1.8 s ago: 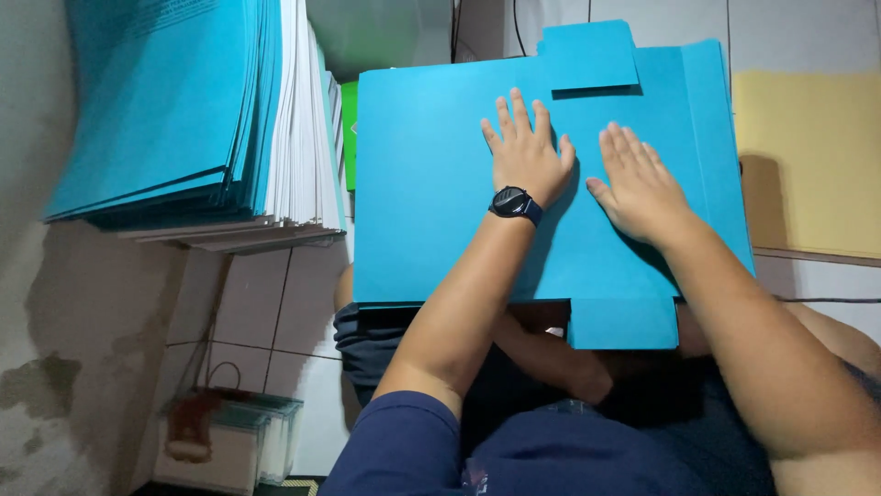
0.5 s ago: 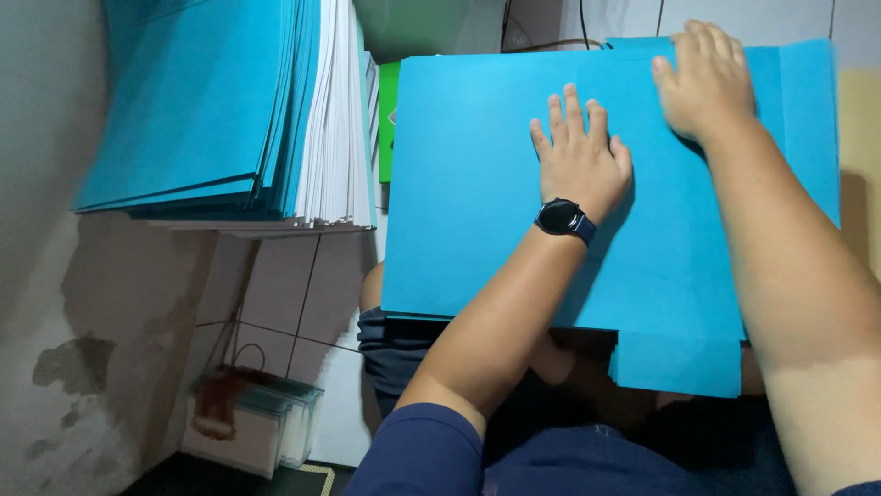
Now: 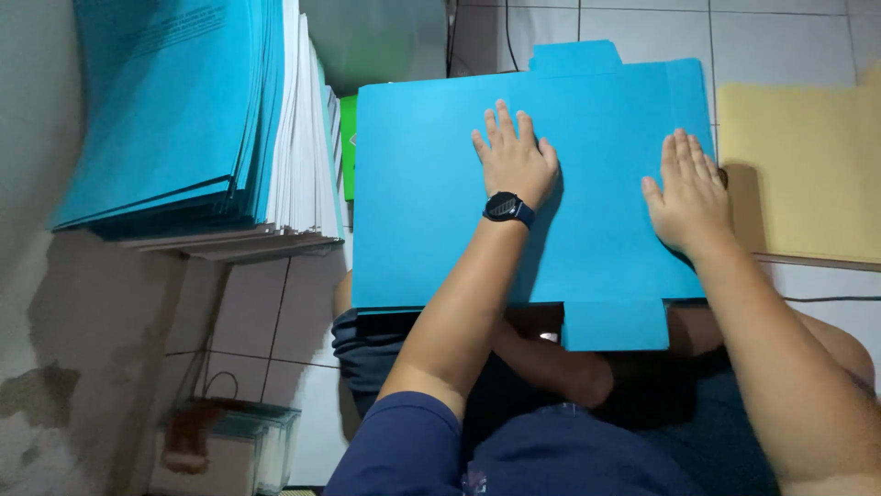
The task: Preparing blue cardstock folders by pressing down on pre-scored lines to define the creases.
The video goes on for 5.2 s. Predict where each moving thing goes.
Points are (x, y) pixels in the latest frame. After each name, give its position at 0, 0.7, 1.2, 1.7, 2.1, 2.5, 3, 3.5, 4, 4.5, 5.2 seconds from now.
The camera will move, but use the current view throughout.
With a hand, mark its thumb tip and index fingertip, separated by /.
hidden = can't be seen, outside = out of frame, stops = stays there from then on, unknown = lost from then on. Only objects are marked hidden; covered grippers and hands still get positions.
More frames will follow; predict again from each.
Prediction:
blue cardstock folder: (537, 190) (549, 187) (558, 185) (564, 197) (557, 191) (552, 185) (550, 188) (556, 201) (561, 192) (560, 184) (454, 228)
left hand: (543, 142)/(521, 115) (586, 89)/(573, 57) (529, 118)/(513, 82) (528, 171)/(517, 136) (528, 172)/(518, 138) (534, 174)/(520, 137) (530, 177)/(516, 140) (533, 198)/(520, 161) (508, 140)/(482, 109) (615, 117)/(618, 73) (266, 154)/(235, 133)
right hand: (649, 176)/(674, 134) (644, 181)/(672, 138) (651, 183)/(680, 140) (543, 263)/(565, 208) (628, 216)/(665, 168) (630, 105)/(661, 66) (619, 140)/(655, 98) (604, 231)/(652, 187) (604, 236)/(659, 189) (606, 237)/(662, 189) (418, 261)/(412, 203)

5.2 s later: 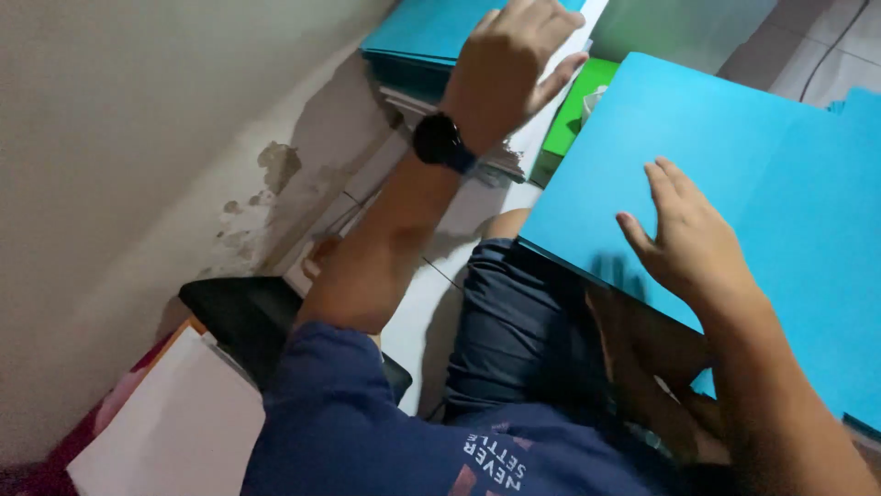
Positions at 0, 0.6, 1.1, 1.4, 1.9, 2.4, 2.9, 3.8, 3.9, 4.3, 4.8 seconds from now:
blue cardstock folder: (429, 25) (504, 21) (522, 45) (580, 64) outside outside outside outside outside outside outside
left hand: (581, 58)/(574, 27) (523, 90)/(508, 60) (517, 64)/(525, 49) (657, 131)/(692, 102) (735, 418)/(738, 409) (804, 251)/(837, 224) (793, 238)/(805, 206) (782, 236)/(784, 189) (782, 239)/(783, 191) (779, 247)/(780, 194) (768, 239)/(776, 191)
right hand: (626, 222)/(654, 169) (546, 166)/(528, 97) (653, 393)/(650, 404) (745, 277)/(694, 276) outside outside outside outside outside outside outside

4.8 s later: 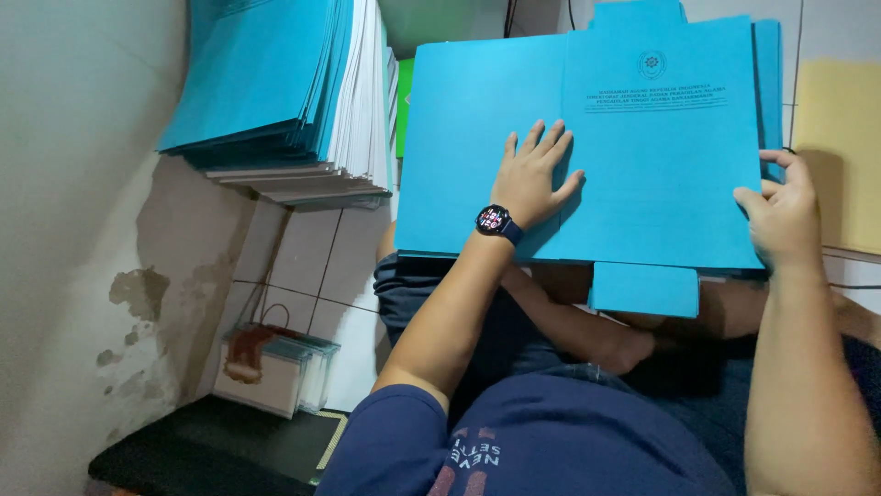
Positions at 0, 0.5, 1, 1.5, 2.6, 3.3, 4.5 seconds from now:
blue cardstock folder: (657, 145) (653, 149) (652, 147) (650, 148) (610, 148) (596, 156) (585, 159)
left hand: (581, 173)/(568, 132) (586, 181)/(568, 134) (585, 182)/(564, 136) (582, 182)/(562, 135) (482, 143)/(498, 127) (587, 140)/(593, 114) (562, 124)/(556, 94)
right hand: (744, 197)/(764, 156) (739, 198)/(757, 160) (743, 196)/(755, 162) (743, 193)/(756, 160) (574, 223)/(569, 193) (559, 225)/(564, 185) (657, 191)/(698, 166)

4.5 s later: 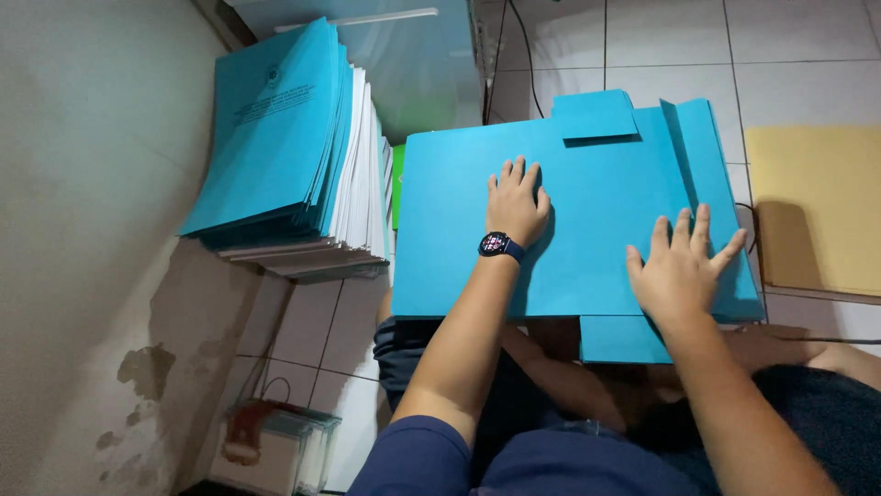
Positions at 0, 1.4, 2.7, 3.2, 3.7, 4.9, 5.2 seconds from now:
right hand: (634, 247)/(668, 223) (664, 216)/(680, 178) (660, 169)/(671, 134) (662, 238)/(671, 195) (646, 150)/(661, 116) (607, 359)/(599, 273) (581, 359)/(569, 282)

